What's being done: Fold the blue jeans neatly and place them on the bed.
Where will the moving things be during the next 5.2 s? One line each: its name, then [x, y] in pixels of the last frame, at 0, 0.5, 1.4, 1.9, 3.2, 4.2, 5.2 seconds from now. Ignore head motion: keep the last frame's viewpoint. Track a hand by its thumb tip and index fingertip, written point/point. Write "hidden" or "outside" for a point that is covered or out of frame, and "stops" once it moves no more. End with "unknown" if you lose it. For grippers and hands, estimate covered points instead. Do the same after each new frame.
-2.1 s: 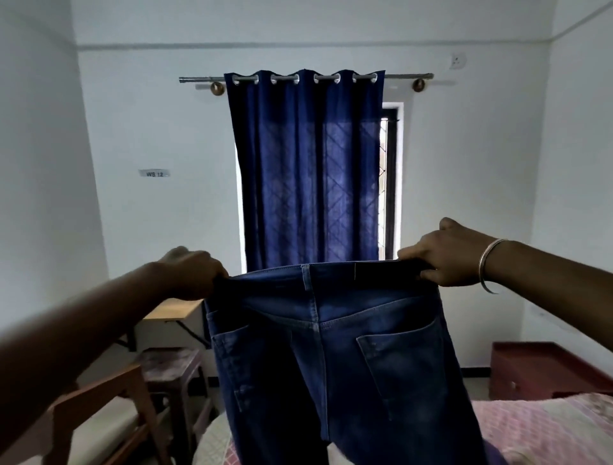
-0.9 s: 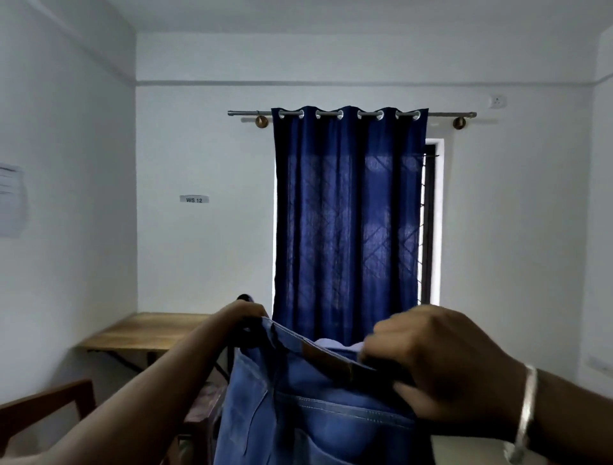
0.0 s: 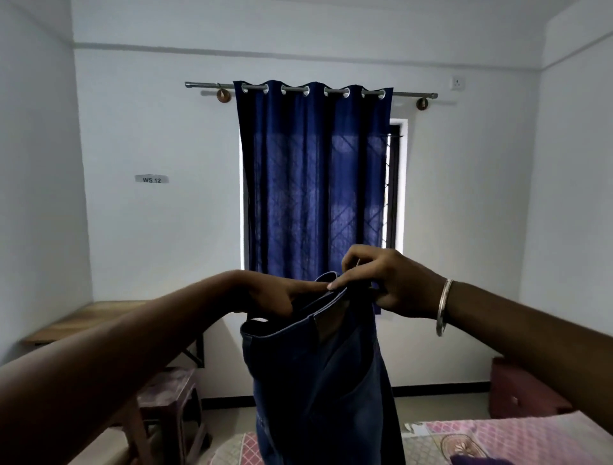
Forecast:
blue jeans: [321, 393] [347, 410] [337, 398] [339, 411] [364, 390] [328, 304] outside
left hand: [290, 331]/[342, 289] [316, 362]/[335, 357] [277, 295]/[298, 311] [265, 351]/[280, 359] [315, 318]/[316, 313] [290, 242]/[298, 231] outside
right hand: [357, 288]/[331, 284] [379, 290]/[366, 290] [384, 296]/[395, 289] [366, 280]/[381, 277] [391, 301]/[378, 309] [354, 240]/[350, 237] outside

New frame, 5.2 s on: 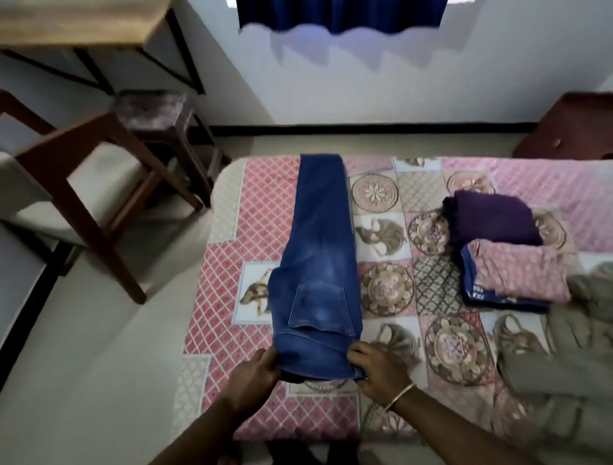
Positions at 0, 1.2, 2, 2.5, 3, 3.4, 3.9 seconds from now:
blue jeans: [316, 273] [316, 287] [321, 268] [322, 250] [328, 234] [331, 218] [331, 221]
left hand: [282, 365]/[288, 349] [298, 343]/[287, 328] [321, 242]/[312, 225] [323, 196]/[314, 184] [315, 151]/[301, 158] [324, 148]/[320, 144] [330, 169]/[328, 162]
right hand: [356, 381]/[349, 368] [338, 332]/[353, 315] [337, 242]/[344, 226] [359, 216]/[365, 201] stops

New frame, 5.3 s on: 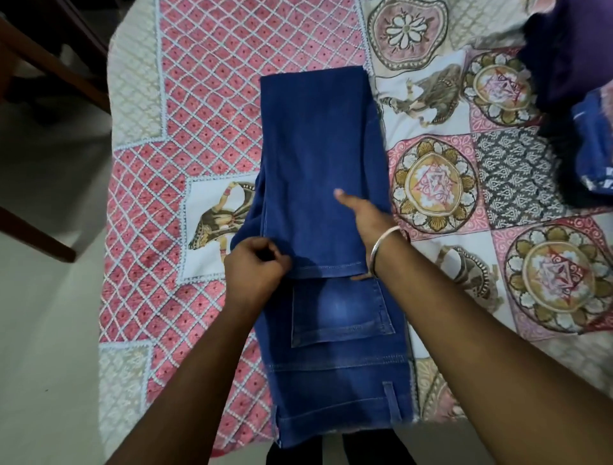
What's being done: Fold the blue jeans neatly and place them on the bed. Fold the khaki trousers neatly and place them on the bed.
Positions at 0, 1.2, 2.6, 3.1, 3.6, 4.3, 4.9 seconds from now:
blue jeans: [321, 244] [329, 269] [343, 276] [329, 368] [336, 367] outside outside
left hand: [284, 258]/[280, 260] [303, 388]/[288, 371] [299, 279]/[287, 246] [261, 437]/[282, 385] [293, 347]/[292, 328] [574, 296]/[552, 263] outside
right hand: [334, 184]/[344, 212] [389, 357]/[414, 353] [391, 269]/[389, 239] [425, 384]/[391, 362] [384, 332]/[385, 334] outside outside

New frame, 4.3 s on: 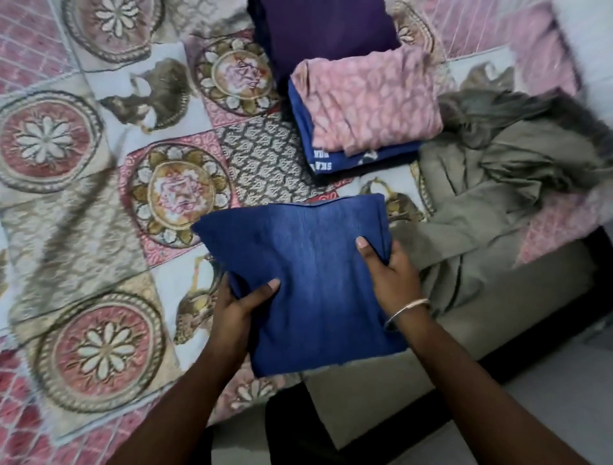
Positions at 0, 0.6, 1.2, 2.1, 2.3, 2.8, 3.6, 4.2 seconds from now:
blue jeans: [311, 283] [411, 217] [431, 218] [412, 218] [420, 205] [420, 205] [420, 205] hidden
khaki trousers: [498, 182] [498, 182] [510, 166] outside outside outside hidden hidden
left hand: [277, 284]/[262, 256] [361, 214]/[346, 211] [445, 238]/[443, 189] [442, 237]/[433, 199] [534, 251]/[506, 268] unknown
right hand: [358, 240]/[362, 239] [436, 188]/[437, 193] [465, 201]/[497, 220] outside outside unknown

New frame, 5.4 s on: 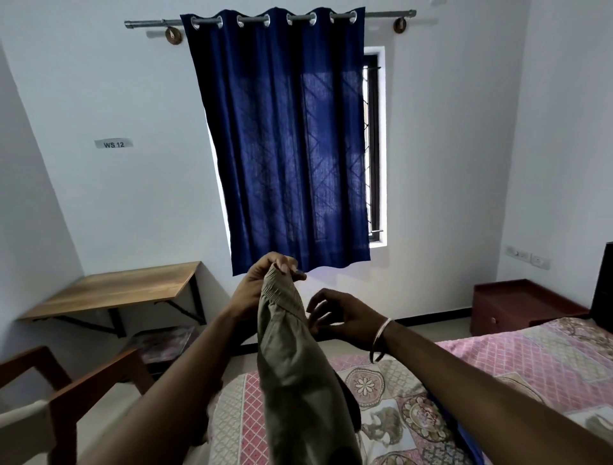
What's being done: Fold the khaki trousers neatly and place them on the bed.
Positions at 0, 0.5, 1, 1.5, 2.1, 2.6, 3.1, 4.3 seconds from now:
khaki trousers: [302, 383] [303, 377] [334, 367] [324, 394] [328, 381] [373, 299] [338, 294] [326, 296]
left hand: [297, 275]/[289, 270] [244, 277]/[248, 268] [292, 300]/[292, 296] [314, 294]/[328, 301] [323, 277]/[332, 282] [293, 328]/[286, 331] [215, 220]/[210, 224] [284, 243]/[319, 209]
right hand: [313, 332]/[308, 310] [328, 292]/[325, 298] [339, 279]/[336, 277] [327, 315]/[315, 295] [318, 283]/[315, 290] [390, 140]/[411, 140] [420, 201]/[420, 190] [354, 196]/[312, 185]

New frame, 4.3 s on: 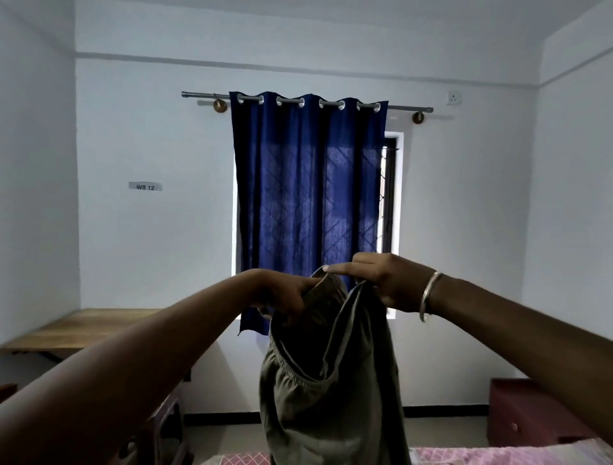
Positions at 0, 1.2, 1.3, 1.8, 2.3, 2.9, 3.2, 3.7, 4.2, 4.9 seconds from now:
khaki trousers: [330, 393] [339, 374] [328, 373] [313, 394] [321, 442] [323, 371] [322, 300] [329, 454] outside outside
left hand: [292, 323]/[332, 288] [299, 265]/[297, 260] [292, 258]/[294, 256] [278, 279]/[273, 274] [261, 345]/[281, 347] [286, 260]/[291, 253] [294, 248]/[301, 241] outside/[297, 462] outside outside
right hand: [370, 282]/[329, 265] [402, 281]/[416, 253] [388, 262]/[394, 239] [381, 286]/[378, 259] [400, 348]/[381, 349] [344, 265]/[346, 262] [355, 248]/[356, 246] outside outside outside

